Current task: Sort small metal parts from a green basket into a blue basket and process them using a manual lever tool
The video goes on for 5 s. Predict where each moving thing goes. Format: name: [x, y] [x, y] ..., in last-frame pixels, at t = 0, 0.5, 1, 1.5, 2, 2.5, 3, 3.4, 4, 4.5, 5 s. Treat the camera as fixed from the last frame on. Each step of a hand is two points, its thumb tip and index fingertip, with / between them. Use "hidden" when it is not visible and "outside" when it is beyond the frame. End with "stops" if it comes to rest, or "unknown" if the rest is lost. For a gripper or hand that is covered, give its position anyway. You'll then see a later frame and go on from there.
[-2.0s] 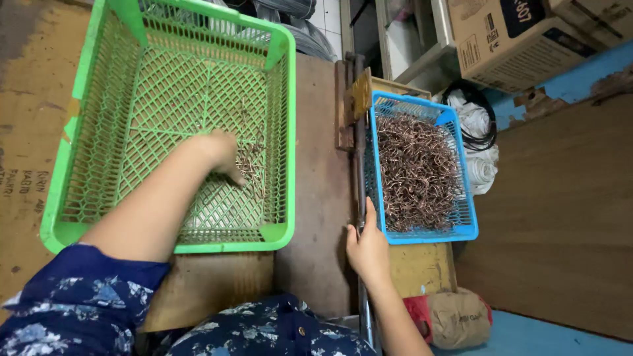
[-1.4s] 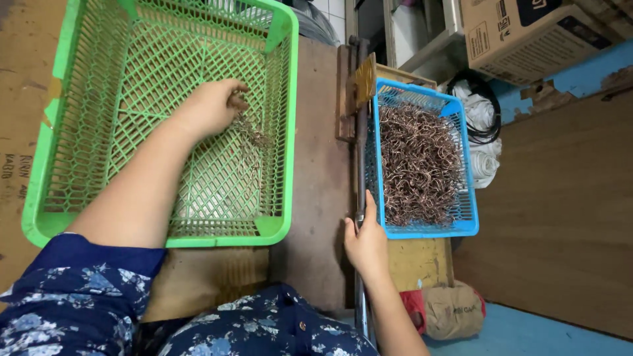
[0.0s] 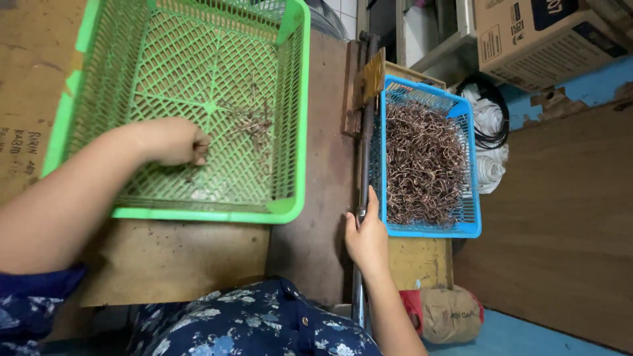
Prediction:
green plastic basket: [210, 107] [207, 93] [212, 95] [206, 93] [211, 92] [204, 114] [201, 103] stops
bent copper wire piece: hidden hidden hidden hidden hidden hidden hidden [248, 75] [275, 86] [330, 83] [343, 88]
left hand: [202, 165]/[191, 161] [211, 148]/[207, 147] [208, 143]/[202, 147] [195, 146]/[188, 110] [201, 166]/[177, 169] [178, 197]/[170, 184] [260, 93]/[252, 78] [252, 83]/[248, 71] [267, 87]/[272, 88] [327, 87]/[327, 91] [327, 98]/[329, 85]

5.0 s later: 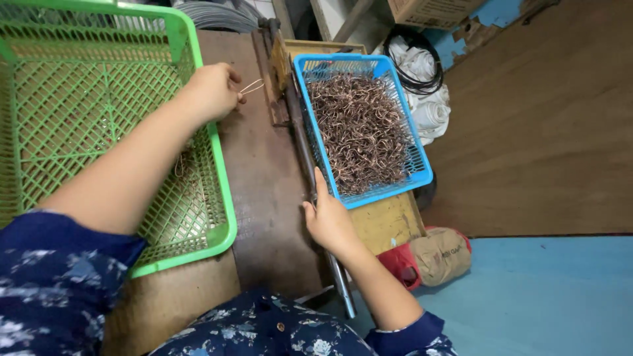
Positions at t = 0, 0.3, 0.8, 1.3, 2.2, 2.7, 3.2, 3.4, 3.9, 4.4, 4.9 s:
long steel lever handle: [313, 185] [325, 179] [321, 175] [323, 173] [320, 175] [319, 178] [314, 182] stops
bent copper wire piece: [250, 88] [268, 90] [274, 86] [284, 80] [288, 81] [287, 85] [287, 82] stops
left hand: [241, 103]/[239, 89] [259, 93]/[257, 90] [269, 88]/[271, 87] [273, 85]/[267, 69] [264, 91]/[268, 89] [267, 96]/[269, 93] [300, 101]/[309, 81] [360, 171]/[363, 138] [356, 174]/[361, 145] [352, 178]/[363, 149] [351, 178]/[363, 148]
right hand: [307, 208]/[317, 172] [318, 199]/[328, 162] [315, 199]/[325, 161] [320, 200]/[333, 158] [315, 201]/[329, 162] [313, 204]/[325, 166] [306, 199]/[319, 174] [301, 198]/[317, 195] [301, 202]/[315, 206] [302, 204]/[314, 210] [304, 201]/[317, 204]

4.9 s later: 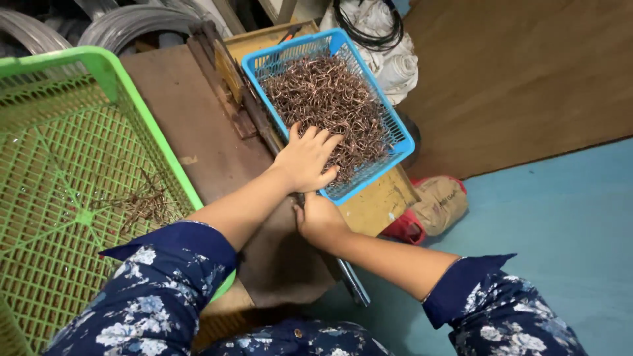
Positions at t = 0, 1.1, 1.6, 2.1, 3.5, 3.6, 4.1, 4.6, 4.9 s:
long steel lever handle: [296, 189] [299, 190] [325, 176] [316, 184] [302, 190] stops
bent copper wire piece: [238, 106] [230, 96] [234, 111] [225, 159] hidden hidden hidden hidden hidden
bent copper wire piece: hidden hidden hidden hidden hidden hidden [118, 170] [131, 165] [202, 116]
left hand: [335, 172]/[338, 137] [219, 98]/[218, 94] [226, 118]/[229, 115] [221, 163]/[220, 159] [164, 201]/[142, 171] [168, 194]/[154, 172] [115, 168]/[118, 161] [140, 173]/[135, 161] [186, 149]/[176, 143]
right hand: [293, 207]/[307, 205] [294, 213]/[302, 190] [318, 195]/[319, 145] [307, 210]/[310, 158] [300, 213]/[301, 179] [298, 212]/[300, 179] [300, 212]/[300, 180] [298, 213]/[301, 179] [301, 215]/[302, 171]

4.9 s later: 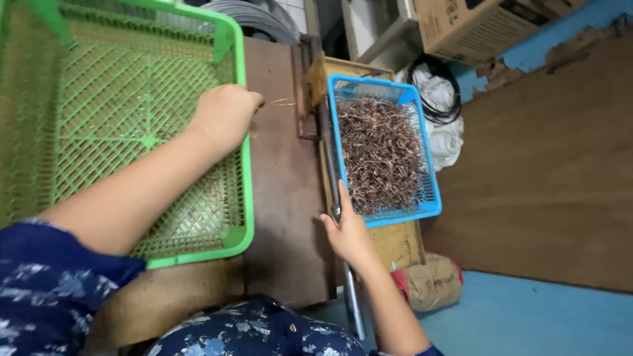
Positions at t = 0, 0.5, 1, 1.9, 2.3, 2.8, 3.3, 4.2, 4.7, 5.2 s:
long steel lever handle: [335, 200] [350, 197] [348, 193] [334, 196] [333, 199] [333, 203] [330, 203] [330, 205] [331, 203] [343, 203]
bent copper wire piece: [279, 102] [298, 102] [311, 100] [315, 104] [314, 109] [314, 109] [314, 109] [314, 109] [310, 108] [306, 107]
left hand: [251, 122]/[246, 114] [273, 94]/[272, 100] [293, 97]/[293, 98] [298, 107]/[301, 99] [372, 163]/[383, 138] [376, 198]/[380, 168] [370, 199]/[382, 173] [369, 199]/[381, 169] [306, 134]/[306, 114] [296, 102]/[299, 100]
right hand: [322, 220]/[338, 183] [336, 214]/[352, 172] [335, 214]/[351, 174] [324, 217]/[339, 185] [323, 217]/[337, 192] [317, 221]/[338, 206] [321, 218]/[335, 214] [320, 216]/[332, 215] [322, 220]/[338, 197] [326, 217]/[349, 186]

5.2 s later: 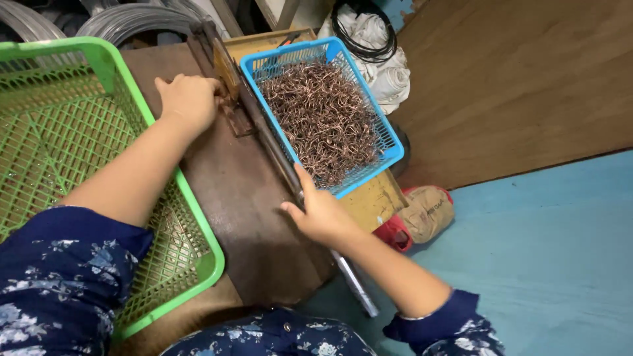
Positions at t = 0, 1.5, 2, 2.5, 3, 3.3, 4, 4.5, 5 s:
long steel lever handle: [297, 187] [292, 191] [291, 187] [291, 187] [291, 187] [291, 187] [296, 186] [313, 180] [316, 179]
bent copper wire piece: hidden hidden hidden hidden [100, 169] [95, 160] [110, 181] [218, 105] [226, 96]
left hand: [213, 99]/[217, 95] [222, 157]/[187, 108] [132, 173]/[107, 152] [163, 203]/[146, 181] [108, 168]/[108, 159] [100, 163]/[88, 148] [108, 181]/[106, 177] [197, 105]/[197, 109] [206, 96]/[206, 106]
right hand: [285, 208]/[297, 167] [287, 209]/[297, 176] [286, 202]/[297, 174] [285, 206]/[296, 176] [284, 209]/[297, 176] [283, 209]/[295, 179] [292, 208]/[294, 165] [312, 201]/[311, 153] [313, 199]/[314, 152]

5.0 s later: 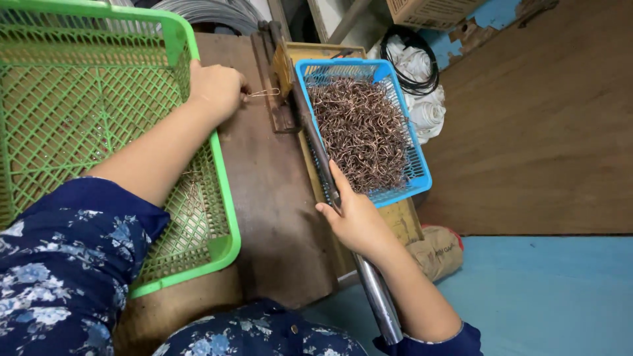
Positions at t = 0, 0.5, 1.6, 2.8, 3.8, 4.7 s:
long steel lever handle: [331, 190] [330, 190] [322, 189] [320, 188] [316, 195] [315, 190]
bent copper wire piece: [262, 94] [264, 98] [289, 91] [286, 100] stops
left hand: [243, 90]/[241, 100] [243, 92]/[234, 98] [271, 84]/[272, 92] [370, 182]/[364, 148] [364, 188]/[363, 161] [369, 182]/[364, 156]
right hand: [324, 210]/[335, 163] [322, 210]/[335, 163] [314, 213]/[327, 166] [309, 211]/[323, 201] [310, 209]/[322, 223] [310, 206]/[322, 207]

